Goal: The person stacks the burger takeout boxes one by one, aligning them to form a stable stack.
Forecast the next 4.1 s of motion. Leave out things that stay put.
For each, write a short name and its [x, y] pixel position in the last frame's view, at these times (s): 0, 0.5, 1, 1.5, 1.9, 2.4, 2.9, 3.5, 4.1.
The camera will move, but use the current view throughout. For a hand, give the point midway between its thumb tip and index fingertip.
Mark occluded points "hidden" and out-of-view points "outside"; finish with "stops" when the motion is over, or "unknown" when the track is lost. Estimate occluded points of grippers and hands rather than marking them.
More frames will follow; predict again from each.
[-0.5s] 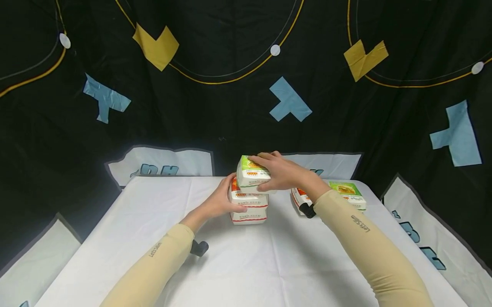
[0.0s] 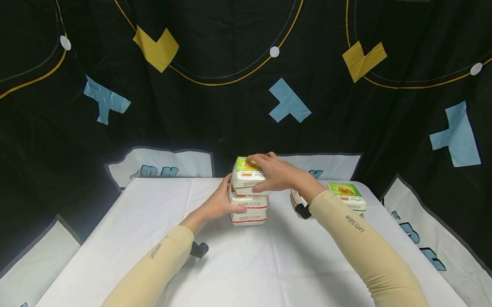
left hand: [236, 190] [237, 190] [239, 189] [232, 191] [232, 195] [233, 197] [234, 195] [230, 180] [235, 170]

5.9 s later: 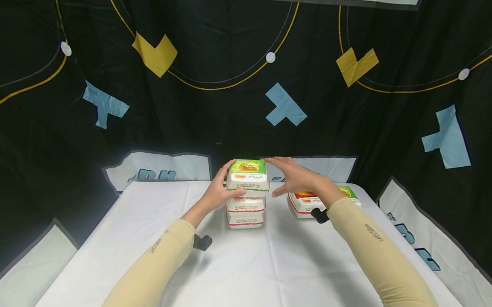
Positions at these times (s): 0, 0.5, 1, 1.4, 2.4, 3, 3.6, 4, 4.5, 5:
right hand: [262, 177] [274, 181] [280, 186] [284, 189] [288, 198] [289, 200] [289, 198] [287, 200] [291, 201] [291, 202]

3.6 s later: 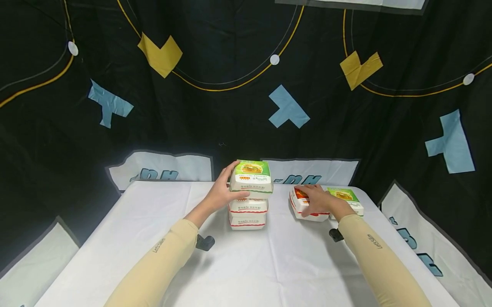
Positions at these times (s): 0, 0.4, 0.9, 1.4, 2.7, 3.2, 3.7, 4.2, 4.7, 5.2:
red and white burger box: [309, 204] [309, 204] [308, 204] [308, 205] [308, 197] [305, 191] [302, 183] [298, 170] [291, 162] [282, 157]
right hand: [291, 200] [289, 202] [293, 203] [293, 204] [293, 195] [292, 190] [290, 182] [287, 172] [281, 161] [272, 157]

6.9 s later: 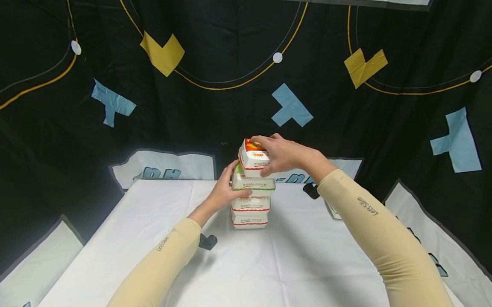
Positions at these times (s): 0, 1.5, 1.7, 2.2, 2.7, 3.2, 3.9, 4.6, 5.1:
left hand: [240, 174] [239, 175] [237, 172] [235, 158] stops
right hand: [249, 158] [245, 160] [245, 160] [246, 160] [245, 160] [245, 160] [255, 159] [286, 163] [303, 174]

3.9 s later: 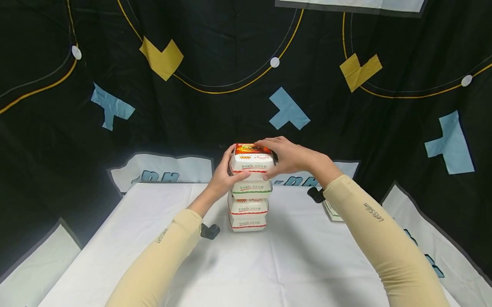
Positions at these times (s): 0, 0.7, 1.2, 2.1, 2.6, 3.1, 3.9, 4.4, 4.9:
right hand: [253, 161] [283, 165] [300, 176] [316, 190] [322, 195] [326, 201] [327, 204] stops

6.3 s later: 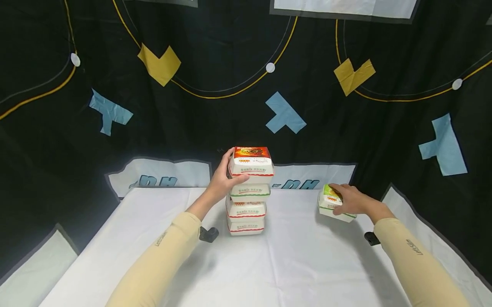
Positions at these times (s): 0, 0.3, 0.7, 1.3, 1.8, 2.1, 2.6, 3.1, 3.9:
green and white burger box: [337, 203] [336, 200] [332, 193] [325, 183] [319, 173] [314, 167] [307, 157] [301, 147] [285, 140]
right hand: [323, 198] [320, 196] [317, 189] [311, 180] [305, 171] [301, 166] [295, 154] [289, 144] [274, 137]

